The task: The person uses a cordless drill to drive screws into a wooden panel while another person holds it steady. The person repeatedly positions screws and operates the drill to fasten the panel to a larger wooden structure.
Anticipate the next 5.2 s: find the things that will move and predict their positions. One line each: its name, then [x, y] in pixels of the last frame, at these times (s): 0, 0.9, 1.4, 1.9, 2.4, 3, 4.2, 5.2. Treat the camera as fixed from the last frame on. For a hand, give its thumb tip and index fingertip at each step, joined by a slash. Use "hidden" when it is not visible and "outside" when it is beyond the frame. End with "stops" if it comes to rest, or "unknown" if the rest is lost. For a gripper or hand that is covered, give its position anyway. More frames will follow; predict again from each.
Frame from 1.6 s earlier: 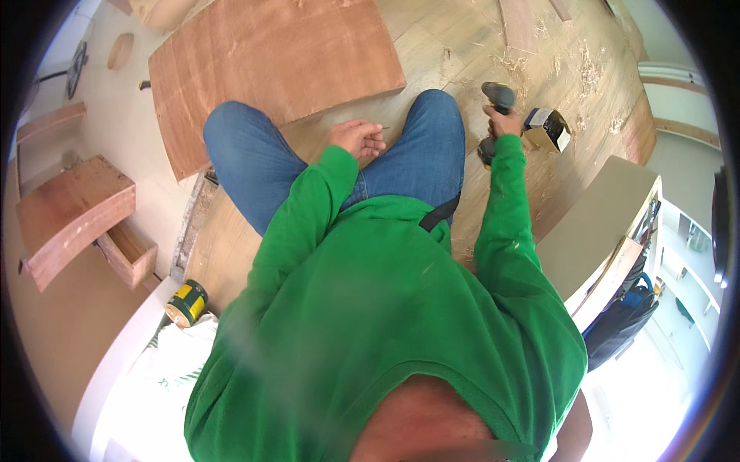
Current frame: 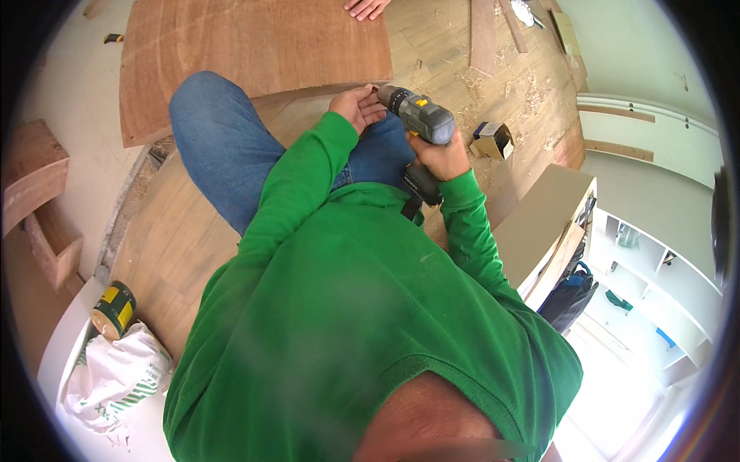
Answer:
grey and yellow cordless drill: [423, 120] [413, 64] [407, 52] [406, 51] [407, 52] [420, 56] hidden [427, 59]
large wooden drawer with plywood panel: [254, 40] [254, 40] [254, 40] [254, 40] [254, 40] [254, 40] [262, 28] [269, 52]
small black screw: [375, 87] [371, 79] [369, 74] [371, 75] [373, 75] [366, 74] stops
left hand: [369, 86]/[378, 89] [375, 82]/[385, 78] [352, 79]/[349, 68] [363, 85]/[366, 69] [357, 84]/[365, 68] [354, 85]/[363, 67] [259, 81]/[264, 93] [307, 64]/[313, 83]
right hand: [409, 137]/[412, 130] [417, 90]/[422, 90] [415, 82]/[424, 82] [413, 80]/[424, 81] [413, 78]/[425, 78] [418, 77]/[427, 78] outside unknown

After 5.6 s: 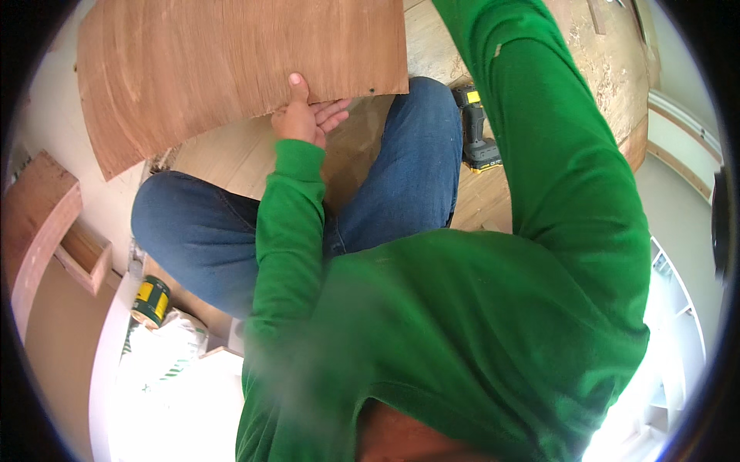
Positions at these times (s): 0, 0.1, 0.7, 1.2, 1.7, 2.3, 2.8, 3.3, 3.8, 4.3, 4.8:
grey and yellow cordless drill: [472, 111] [472, 111] [510, 157] [493, 117] [481, 110] [483, 114] [491, 201] [486, 311] [459, 260] [390, 192] [378, 177]
large wooden drawer with plywood panel: [237, 46] [236, 38] [232, 9] outside outside outside outside outside outside stops
left hand: [297, 71]/[315, 91] [296, 70]/[315, 91] [346, 18]/[337, 35] outside [376, 22]/[379, 18] [374, 22]/[374, 21] outside outside outside outside [388, 32]/[389, 19]

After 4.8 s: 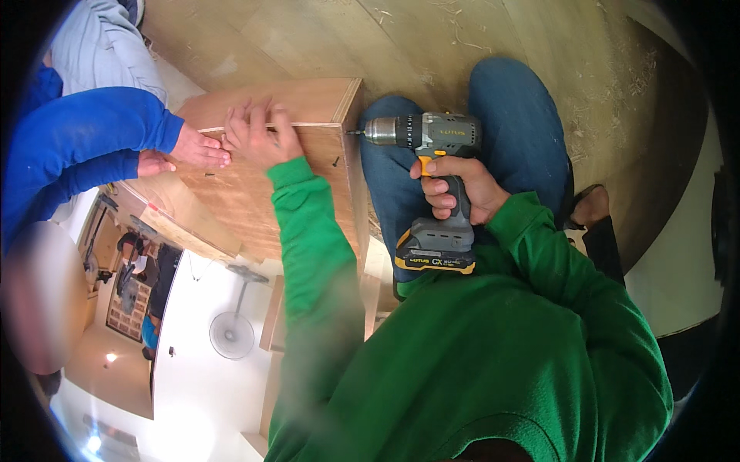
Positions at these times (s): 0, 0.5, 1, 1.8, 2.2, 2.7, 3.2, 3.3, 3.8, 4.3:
grey and yellow cordless drill: [444, 146] [450, 144] [471, 143] [447, 168] [429, 175] [409, 162] [392, 165] [376, 172] [385, 176] [371, 183]
left hand: [286, 105]/[275, 97] [347, 127]/[329, 111] [348, 124]/[336, 110] [351, 101]/[332, 90] [352, 85]/[333, 81] [374, 80]/[358, 75] [382, 79]/[364, 72] [380, 79]/[363, 71] [370, 85]/[354, 77] [371, 84]/[358, 73]
right hand: [431, 167]/[417, 175] [440, 166]/[425, 175] [464, 161]/[444, 166] [439, 208]/[426, 180] [428, 210]/[415, 186] [415, 201]/[414, 175] [405, 202]/[399, 175] [394, 201]/[381, 173] [414, 208]/[375, 161] [394, 209]/[357, 167]

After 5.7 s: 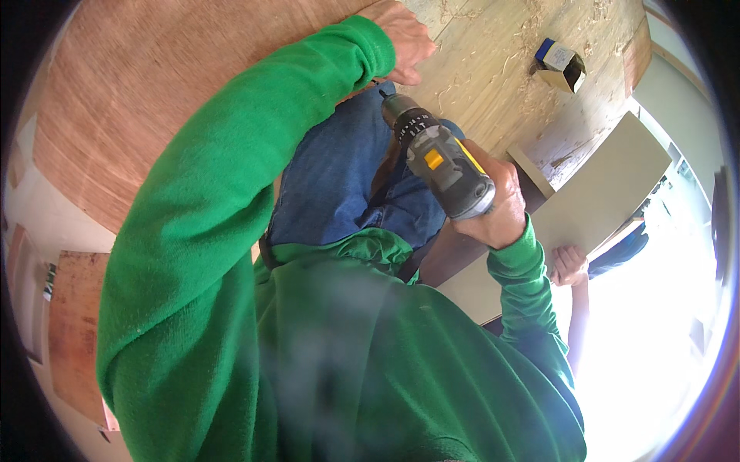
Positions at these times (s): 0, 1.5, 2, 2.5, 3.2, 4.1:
grey and yellow cordless drill: [446, 169] [432, 164] [379, 149] [473, 164] [492, 130] [489, 41]
large wooden drawer with plywood panel: [179, 64] [179, 64] [179, 64] [179, 64] [185, 35] [163, 65]
left hand: [409, 70]/[392, 50] [405, 77]/[401, 67] [399, 71]/[381, 49] [407, 33]/[405, 10] [372, 74]/[386, 50] [188, 180]/[197, 171]
right hand: [445, 201]/[449, 160] [440, 177]/[446, 132] [418, 163]/[424, 140] [454, 183]/[452, 170] [486, 126]/[469, 117] outside

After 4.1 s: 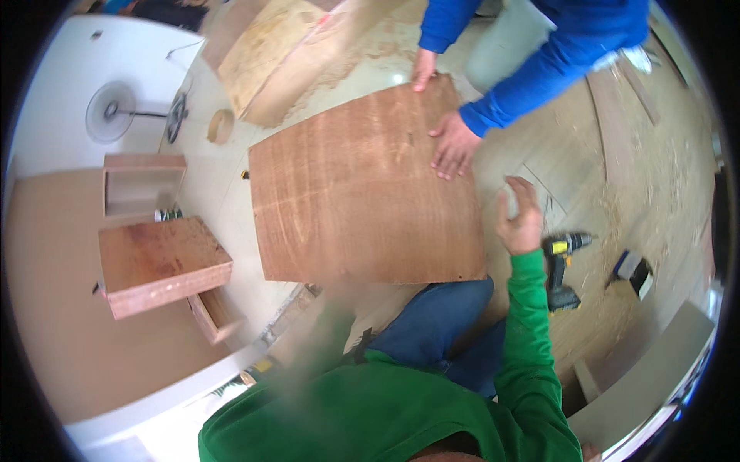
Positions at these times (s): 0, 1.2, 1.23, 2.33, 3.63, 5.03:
large wooden drawer with plywood panel: [364, 191] [373, 175] [373, 175] [399, 176] [390, 164] [378, 199]
left hand: [340, 271]/[346, 272] [305, 220]/[310, 223] [303, 216]/[308, 220] [476, 256]/[489, 241] [487, 255]/[491, 239] [453, 316]/[456, 315]
right hand: [504, 197]/[511, 181] [484, 161]/[504, 148] [488, 171]/[508, 159] [481, 256]/[494, 239] [634, 260]/[632, 260] [457, 316]/[455, 312]

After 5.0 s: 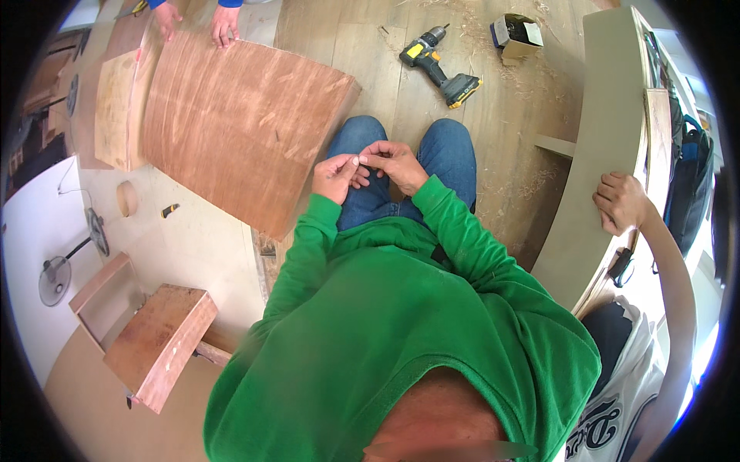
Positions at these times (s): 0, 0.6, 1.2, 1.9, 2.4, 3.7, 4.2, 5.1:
grey and yellow cordless drill: [425, 60] [423, 56] [454, 127] [412, 141] [384, 83] [382, 62] [386, 70] [382, 82]
small black screw: [357, 159] hidden hidden [367, 99] [366, 80] [340, 77] [340, 77] [331, 76]
left hand: [358, 160]/[364, 159] [337, 149]/[339, 143] [357, 94]/[368, 92] [351, 100]/[365, 99] [350, 83]/[358, 80] [288, 103]/[288, 102] [293, 105]/[290, 103] [292, 109]/[291, 104]
right hand: [362, 157]/[361, 158] [418, 74]/[438, 55] [427, 143]/[430, 134] [398, 161]/[401, 150] [380, 103]/[386, 96] [376, 84]/[379, 74] [383, 92]/[384, 78] [375, 99]/[378, 79]

